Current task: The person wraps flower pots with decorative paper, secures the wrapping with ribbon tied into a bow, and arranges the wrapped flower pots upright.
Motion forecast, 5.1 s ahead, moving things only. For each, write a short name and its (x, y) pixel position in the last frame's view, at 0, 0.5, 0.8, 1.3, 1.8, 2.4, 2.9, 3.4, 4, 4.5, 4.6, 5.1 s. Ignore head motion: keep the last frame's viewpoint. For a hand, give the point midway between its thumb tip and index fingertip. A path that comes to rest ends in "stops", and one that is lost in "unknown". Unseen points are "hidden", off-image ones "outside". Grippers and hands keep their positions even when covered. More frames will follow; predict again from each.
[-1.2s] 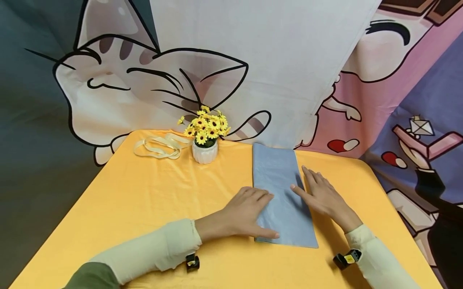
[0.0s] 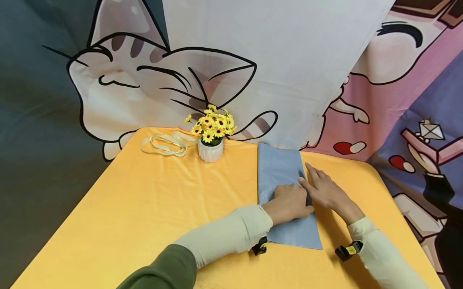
blue wrapping paper: (285, 196) (285, 196) (285, 195) (284, 195) (285, 195) (284, 196) (284, 196) (284, 196) (276, 193) (265, 191) stops
left hand: (309, 202) (307, 196) (307, 196) (301, 195) (298, 191) (295, 188) (292, 187) (287, 182) (254, 182) (234, 183) (229, 182) (217, 180)
right hand: (303, 172) (305, 170) (305, 171) (308, 170) (306, 178) (294, 186) (294, 191) (293, 190) (290, 188) (290, 188) (290, 187) (296, 189)

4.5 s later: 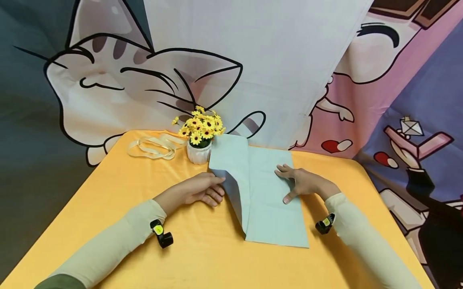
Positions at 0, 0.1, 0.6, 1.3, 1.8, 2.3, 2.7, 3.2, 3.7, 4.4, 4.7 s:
left hand: (223, 184) (219, 183) (206, 182) (209, 180) (217, 180) (217, 181) (218, 180) (218, 180) (219, 179) (205, 165) (195, 155)
right hand: (279, 188) (280, 187) (285, 188) (289, 190) (288, 190) (289, 189) (290, 189) (290, 190) (291, 190) (285, 196) (285, 206)

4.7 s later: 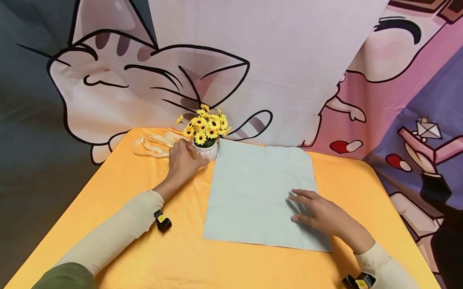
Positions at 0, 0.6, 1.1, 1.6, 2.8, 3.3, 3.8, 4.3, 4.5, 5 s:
white pot of yellow flowers: (205, 139) (206, 139) (206, 139) (206, 139) (228, 142) (258, 154) (278, 165) (294, 174) (299, 176) (302, 180)
left hand: (200, 155) (205, 147) (204, 148) (204, 147) (223, 151) (244, 159) (265, 168) (281, 174) (285, 176) (290, 178)
right hand: (291, 208) (299, 229) stops

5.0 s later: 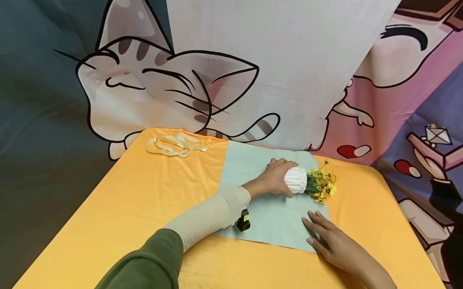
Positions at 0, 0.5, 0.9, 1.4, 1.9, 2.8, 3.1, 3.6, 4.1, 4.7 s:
blue wrapping paper: (271, 197) (271, 197) (271, 197) (271, 197) (271, 197) (271, 197) (271, 195) (272, 195) (277, 196) (287, 195)
white pot of yellow flowers: (308, 181) (309, 181) (308, 180) (308, 179) (304, 178) stops
left hand: (297, 179) (297, 179) (296, 178) (295, 176) (272, 178) (227, 172) (224, 172) (240, 167) (262, 156) (288, 151)
right hand: (303, 231) (304, 230) (303, 230) (303, 232) (303, 206) (292, 175) stops

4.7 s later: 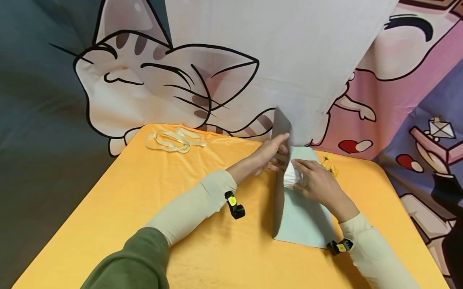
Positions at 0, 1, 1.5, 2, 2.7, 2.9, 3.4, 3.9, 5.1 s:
blue wrapping paper: (288, 191) (297, 184) (296, 186) (296, 186) (300, 185) (301, 186) (300, 186) (300, 191) (301, 193)
white pot of yellow flowers: (302, 175) hidden hidden (317, 169) (317, 169) (317, 169) (318, 174) stops
left hand: (289, 147) (285, 163) (284, 166) (284, 166) (284, 166) (285, 167) (285, 166) (286, 167) (298, 174)

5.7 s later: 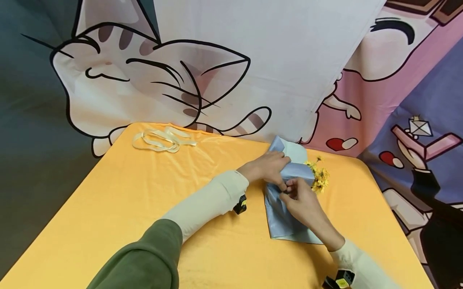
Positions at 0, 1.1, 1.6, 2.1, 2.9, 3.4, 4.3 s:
blue wrapping paper: (289, 186) (290, 185) (291, 184) (290, 182) (283, 168) stops
white pot of yellow flowers: (307, 175) (305, 175) (304, 174) (302, 172) (280, 155) stops
left hand: (289, 176) (286, 173) (281, 172) (280, 173) (276, 175) (273, 170) (271, 170)
right hand: (285, 188) (285, 191) (284, 189) (285, 187) (282, 172) stops

